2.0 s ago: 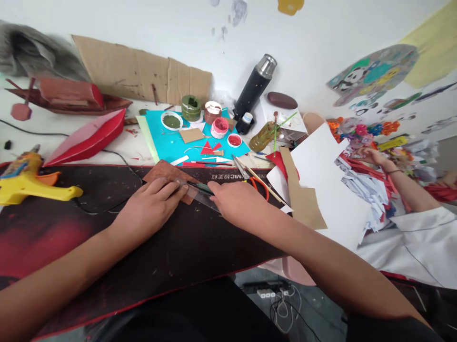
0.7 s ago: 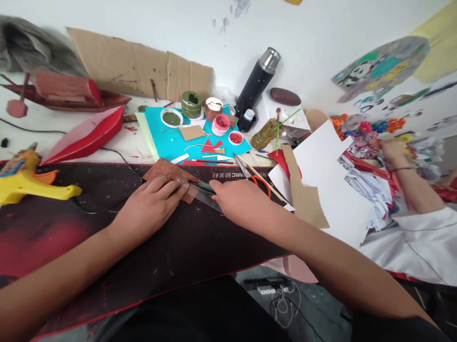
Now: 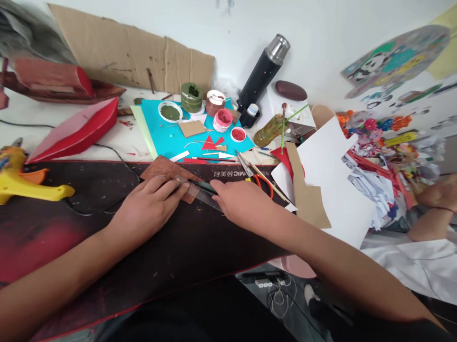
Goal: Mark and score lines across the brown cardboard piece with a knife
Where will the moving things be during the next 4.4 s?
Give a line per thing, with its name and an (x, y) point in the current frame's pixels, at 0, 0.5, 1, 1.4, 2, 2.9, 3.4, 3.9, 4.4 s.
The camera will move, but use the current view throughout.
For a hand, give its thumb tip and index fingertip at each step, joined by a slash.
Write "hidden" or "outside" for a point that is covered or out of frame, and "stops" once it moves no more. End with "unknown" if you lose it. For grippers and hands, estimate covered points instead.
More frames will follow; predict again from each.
small brown cardboard piece: (169, 175) (169, 175) (169, 176) (170, 175) (172, 179) (175, 188) (163, 194) (157, 183) (152, 181)
green and black utility knife: (206, 186) (207, 185) (206, 186) (203, 186) (220, 196) (221, 199) (220, 181) (206, 189) (196, 188)
short metal ruler: (202, 196) (203, 195) (203, 196) (201, 195) (216, 189) (200, 208) (203, 173) stops
left hand: (174, 199)/(190, 187) (173, 199)/(191, 188) (173, 199)/(191, 186) (175, 198)/(189, 187) (185, 206)/(188, 198) (166, 199)/(178, 178) (150, 209)/(159, 182) (147, 203)/(169, 190) (161, 207)/(175, 199)
right hand: (217, 196)/(215, 190) (217, 195)/(218, 190) (215, 197)/(216, 190) (217, 196)/(215, 192) (219, 207)/(219, 190) (222, 210)/(224, 198) (218, 191)/(218, 179) (209, 197)/(201, 183) (205, 197)/(197, 183)

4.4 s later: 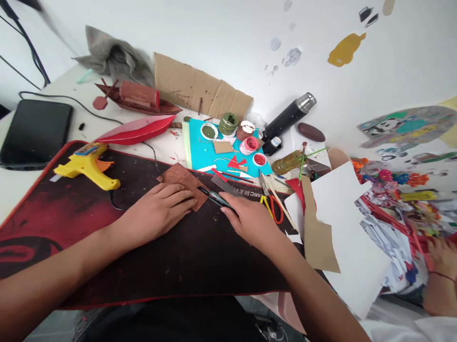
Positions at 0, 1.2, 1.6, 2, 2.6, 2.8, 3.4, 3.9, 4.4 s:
green and black utility knife: (217, 199) (213, 197) (212, 195) (213, 194) (214, 195) (214, 196) (212, 193) (214, 193) (208, 193)

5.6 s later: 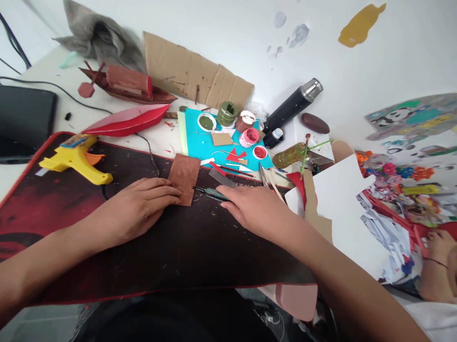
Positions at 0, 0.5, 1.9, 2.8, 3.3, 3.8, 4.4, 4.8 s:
small brown cardboard piece: (184, 179) (183, 179) (181, 179) (186, 182) (195, 158) (198, 145) (197, 150) (197, 155)
green and black utility knife: (214, 194) (205, 191) (203, 192) (226, 187) (249, 203) stops
left hand: (166, 205)/(183, 204) (165, 206)/(186, 201) (166, 206)/(185, 203) (184, 187)/(171, 176) (197, 168)/(184, 157) (196, 157)/(196, 164) (204, 165)/(195, 165) (202, 169)/(194, 160)
right hand: (226, 202)/(220, 193) (217, 199)/(214, 193) (214, 200)/(210, 191) (231, 193)/(229, 181) (205, 184)/(202, 180) (208, 158)/(207, 172) (208, 167)/(207, 178) (204, 174)/(203, 183)

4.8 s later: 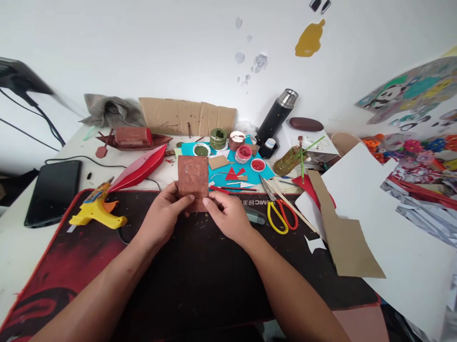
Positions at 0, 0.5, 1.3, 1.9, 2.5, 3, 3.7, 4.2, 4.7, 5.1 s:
small brown cardboard piece: (193, 183) (195, 185) (203, 193) (205, 191) (204, 194) (213, 207) (203, 203) (197, 194) (204, 191) (201, 188)
left hand: (199, 196)/(193, 188) (200, 199)/(196, 189) (207, 205)/(203, 195) (209, 206)/(205, 202) (208, 207)/(200, 205) (195, 209)/(194, 205) (176, 203)/(184, 205) (178, 194)/(169, 174) (182, 186)/(182, 193) (191, 189)/(188, 189)
right hand: (203, 200)/(205, 209) (202, 201)/(208, 209) (205, 198)/(217, 208) (205, 197)/(210, 201) (202, 205)/(213, 210) (202, 211)/(203, 196) (229, 180)/(208, 186) (220, 184)/(214, 191) (221, 183)/(216, 188) (221, 183)/(218, 190)

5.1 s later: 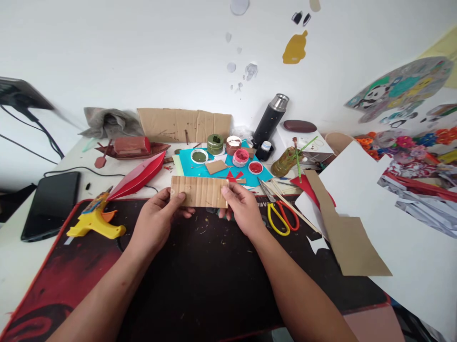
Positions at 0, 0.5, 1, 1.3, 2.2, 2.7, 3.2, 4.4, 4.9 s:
small brown cardboard piece: (200, 192) (186, 211) (178, 218) stops
green and black utility knife: hidden hidden (229, 214) (222, 219) (194, 226) (194, 225) (194, 224) stops
left hand: (190, 193)/(188, 194) (174, 206)/(173, 201) (164, 217)/(166, 208) (168, 218)/(171, 209) stops
right hand: (219, 186)/(217, 193) (208, 202)/(210, 202) (232, 221)/(227, 211) (225, 223)/(216, 217) (197, 233)/(187, 226) (199, 232)/(189, 229) (198, 231)/(192, 225) (201, 226)/(202, 219) (201, 227)/(202, 219)

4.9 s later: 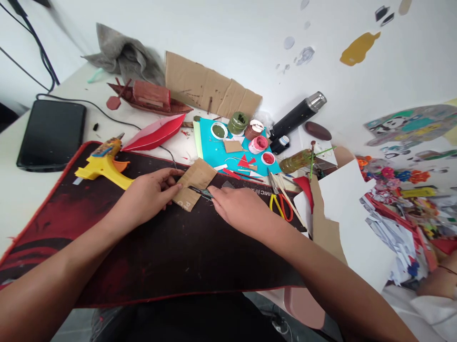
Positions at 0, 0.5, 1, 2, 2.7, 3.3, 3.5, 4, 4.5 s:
right hand: (214, 200)/(212, 193) (217, 199)/(209, 190) (220, 201)/(215, 194) (219, 200)/(213, 193) (217, 198)/(211, 193) (217, 199)/(213, 197) (216, 199)/(213, 198) (220, 201)/(217, 201) (221, 203)/(217, 203)

